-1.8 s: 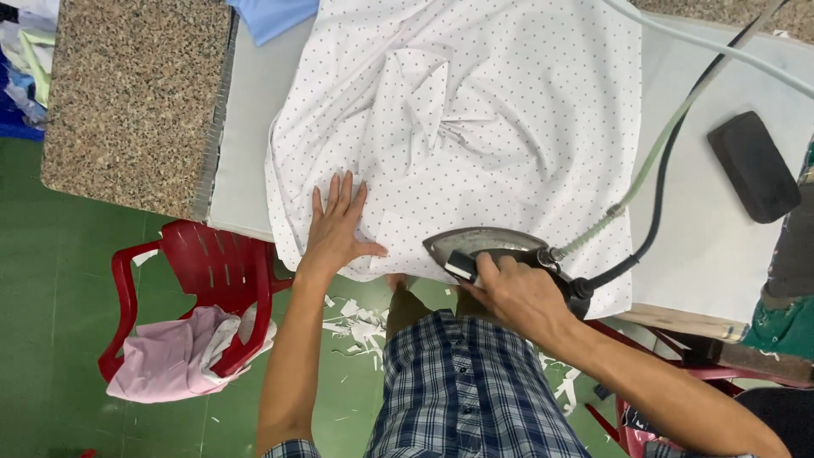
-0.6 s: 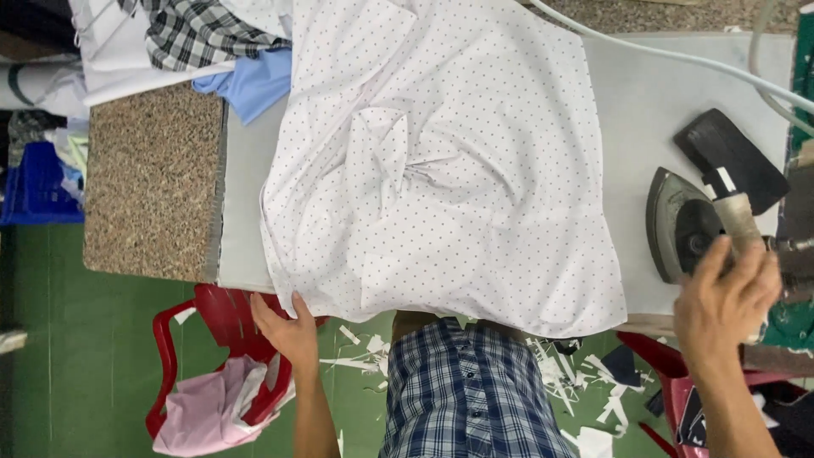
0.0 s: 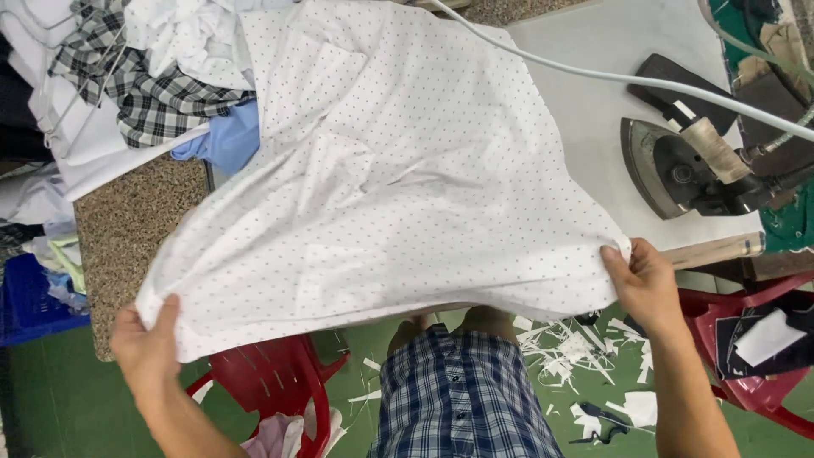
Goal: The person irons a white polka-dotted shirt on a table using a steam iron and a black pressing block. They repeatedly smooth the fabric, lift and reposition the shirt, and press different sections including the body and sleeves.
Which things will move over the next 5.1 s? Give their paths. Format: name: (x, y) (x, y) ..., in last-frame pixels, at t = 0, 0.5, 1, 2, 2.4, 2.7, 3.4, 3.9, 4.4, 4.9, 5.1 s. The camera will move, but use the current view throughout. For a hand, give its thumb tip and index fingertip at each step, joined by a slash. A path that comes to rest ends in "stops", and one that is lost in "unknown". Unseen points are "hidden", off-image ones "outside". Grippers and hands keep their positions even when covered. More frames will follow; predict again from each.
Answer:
white polka-dotted shirt: (394, 184) (379, 183) (358, 208) (362, 106) (373, 83) (362, 68) (368, 79) (365, 70) (419, 113) (436, 105) outside
oval pressing pad with dark rim: hidden hidden hidden (440, 262) (424, 256) (455, 244) (444, 242) (443, 235) stops
left hand: (182, 301)/(165, 302) (368, 310)/(344, 289) (519, 383)/(526, 363) (375, 252)/(368, 237) (379, 215)/(368, 198) (358, 184)/(343, 163) (346, 237)/(334, 225) (276, 192)/(279, 174) (321, 269)/(313, 259) (211, 169)/(216, 131) (17, 32)/(3, 0)
right hand: (606, 257)/(604, 260) (524, 281)/(537, 296) (449, 199)/(432, 192) (499, 99)/(517, 67) (445, 242)/(476, 225) (451, 177)/(460, 164) (448, 206)/(472, 164) (580, 41)/(558, 32) (625, 45)/(624, 47) outside outside

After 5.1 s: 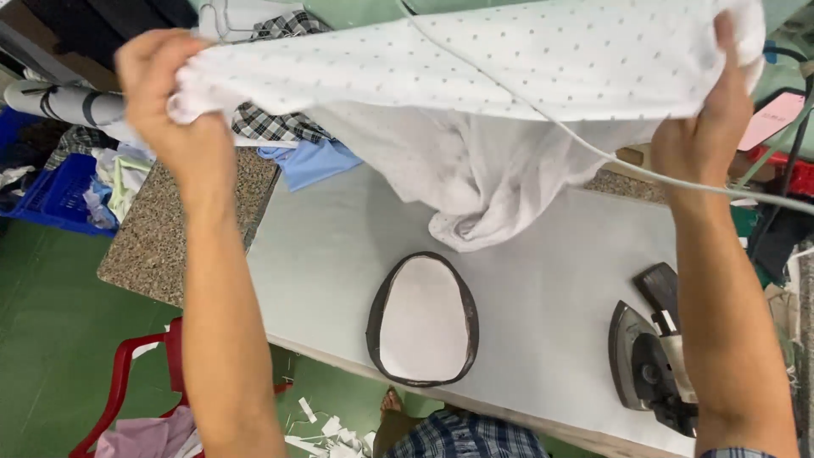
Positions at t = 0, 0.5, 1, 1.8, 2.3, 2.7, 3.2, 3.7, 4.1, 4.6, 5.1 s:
white polka-dotted shirt: (471, 108) (467, 260) (479, 319) (494, 290) (489, 288) stops
steam iron: (649, 363) (649, 363) (649, 363) (671, 366) (673, 368) (673, 368) (673, 368) (673, 368) (680, 373) (663, 379) (413, 351)
black pressing block: (659, 290) (659, 290) (659, 290) (659, 290) (659, 290) (659, 290) (688, 306) (572, 344) (387, 355) (282, 333) (310, 230)
left hand: (216, 71)/(223, 58) (306, 364)/(313, 360) outside/(338, 442) (409, 283)/(405, 252) (410, 306)/(391, 273) (432, 319)/(425, 281) (471, 391)/(463, 346) (553, 378)/(545, 319) (380, 365)/(400, 340) (291, 338)/(271, 314) (321, 240)/(321, 216)
right hand: (697, 52)/(708, 29) (555, 405)/(559, 367) outside (692, 356)/(726, 338) (447, 271)/(463, 262) (539, 318)/(546, 301) (643, 291)/(671, 245) (570, 403)/(633, 367) (679, 412)/(718, 395) (655, 370)/(687, 366) (403, 334)/(434, 332)

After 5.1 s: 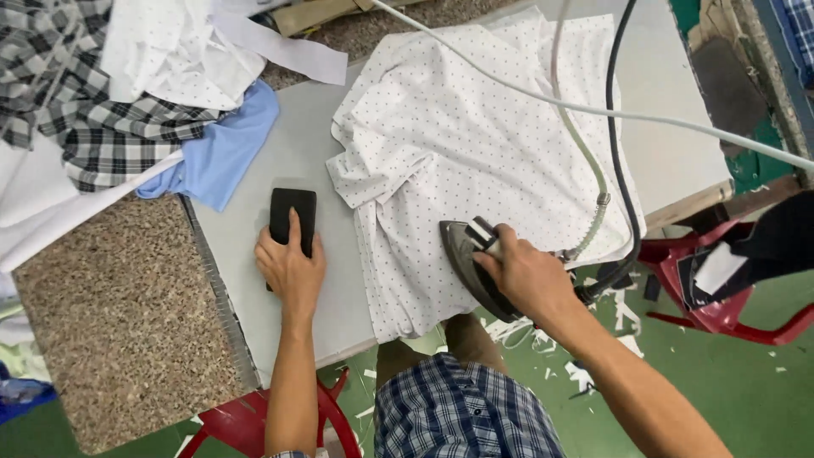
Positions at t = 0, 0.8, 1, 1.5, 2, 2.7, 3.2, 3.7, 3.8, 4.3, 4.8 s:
white polka-dotted shirt: (477, 172) (477, 172) (477, 172) (477, 172) (477, 172) (477, 172) (477, 172) (477, 172) (477, 172) (477, 172) (491, 160)
steam iron: (493, 267) (471, 240) (475, 241) (461, 209) (454, 209) (508, 191) (707, 134) (684, 107) stops
black pressing block: (291, 234) (290, 235) (298, 255) (469, 287) (475, 282) (481, 286) (443, 223) (479, 266) (416, 270) (257, 299) (257, 299)
left hand: (312, 236)/(293, 211) (314, 234)/(289, 212) (320, 260)/(299, 236) (490, 295)/(469, 271) (493, 286)/(477, 267) (505, 286)/(488, 267) (477, 210)/(449, 194) (498, 260)/(483, 237) (441, 264)/(416, 249) (322, 272)/(304, 256) (370, 249)/(366, 258)
right hand: (480, 259)/(501, 236) (452, 216)/(481, 209) (451, 227)/(479, 213) (436, 213)/(457, 187) (435, 212)/(448, 189) (506, 194)/(520, 174) (725, 91)/(740, 95) (706, 137)/(747, 81) (707, 137)/(745, 82) (522, 169)/(524, 160) (429, 152)/(433, 152)

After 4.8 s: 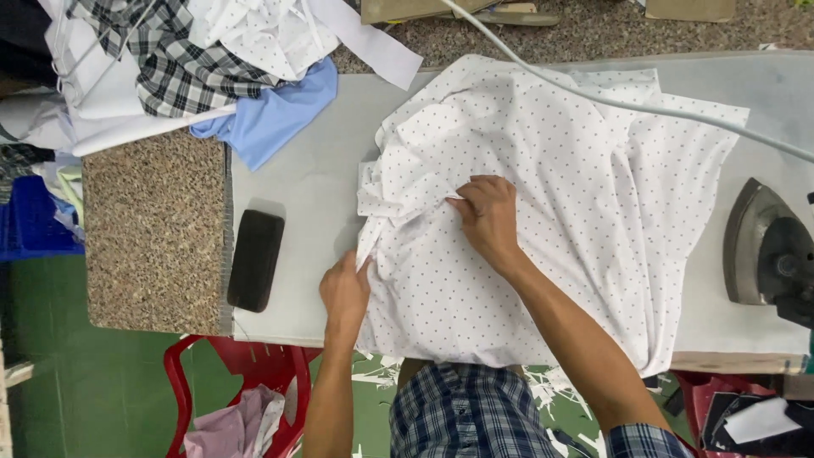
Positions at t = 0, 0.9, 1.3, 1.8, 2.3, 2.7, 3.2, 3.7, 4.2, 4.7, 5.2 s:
white polka-dotted shirt: (528, 216) (514, 217) (511, 220) (503, 225) (497, 220) stops
steam iron: (773, 252) (773, 252) (773, 252) (774, 251) (774, 291) (518, 354) (442, 278) (450, 307) (465, 347) (694, 363) (749, 319)
black pressing block: (256, 261) (256, 261) (256, 261) (256, 261) (256, 261) (256, 261) (256, 261) (256, 261) (256, 261) (254, 263) (465, 274)
left hand: (365, 258)/(359, 264) (458, 355)/(448, 309) (458, 324)/(443, 278) (504, 344)/(481, 297) (475, 321)/(471, 275) (422, 263)/(434, 215) (413, 239)/(426, 197) (415, 232)/(434, 205) (417, 232)/(435, 206) (279, 258)/(246, 236) (489, 262)/(470, 234)
right hand: (451, 192)/(457, 193) (611, 311)/(633, 323) (670, 313)/(700, 303) (799, 290)/outside (777, 266)/(795, 265) (537, 371)/(573, 343) (433, 258)/(456, 275) (443, 292)/(465, 308) (446, 332)/(474, 344) (725, 350)/(744, 348) unknown

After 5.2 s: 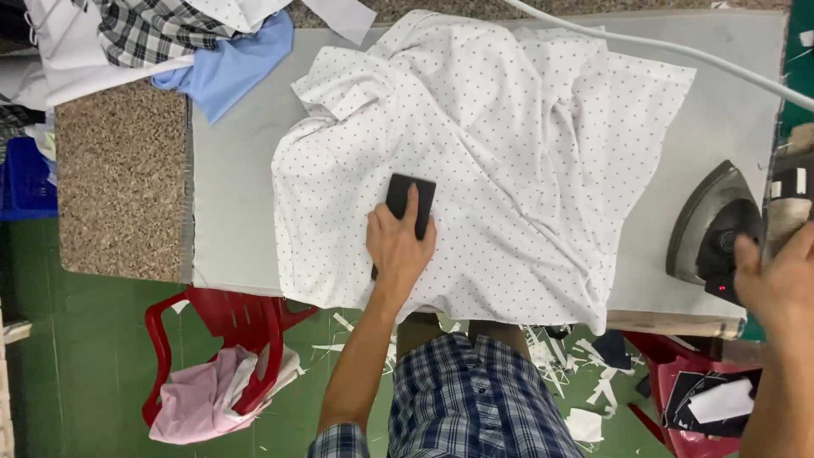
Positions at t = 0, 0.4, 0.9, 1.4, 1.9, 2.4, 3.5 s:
white polka-dotted shirt: (464, 178) (464, 178) (463, 177) (441, 172) (414, 107) (432, 157) (430, 167)
steam iron: (674, 271) (719, 241) (719, 241) (719, 241) (719, 241) (719, 241) (652, 296)
black pressing block: (403, 223) (351, 283) (194, 223) stops
left hand: (428, 213)/(409, 185) (375, 283)/(354, 255) (277, 254)/(251, 242) (212, 231)/(228, 215) (172, 183)/(179, 181) (245, 249)/(252, 248) (426, 295)/(446, 258)

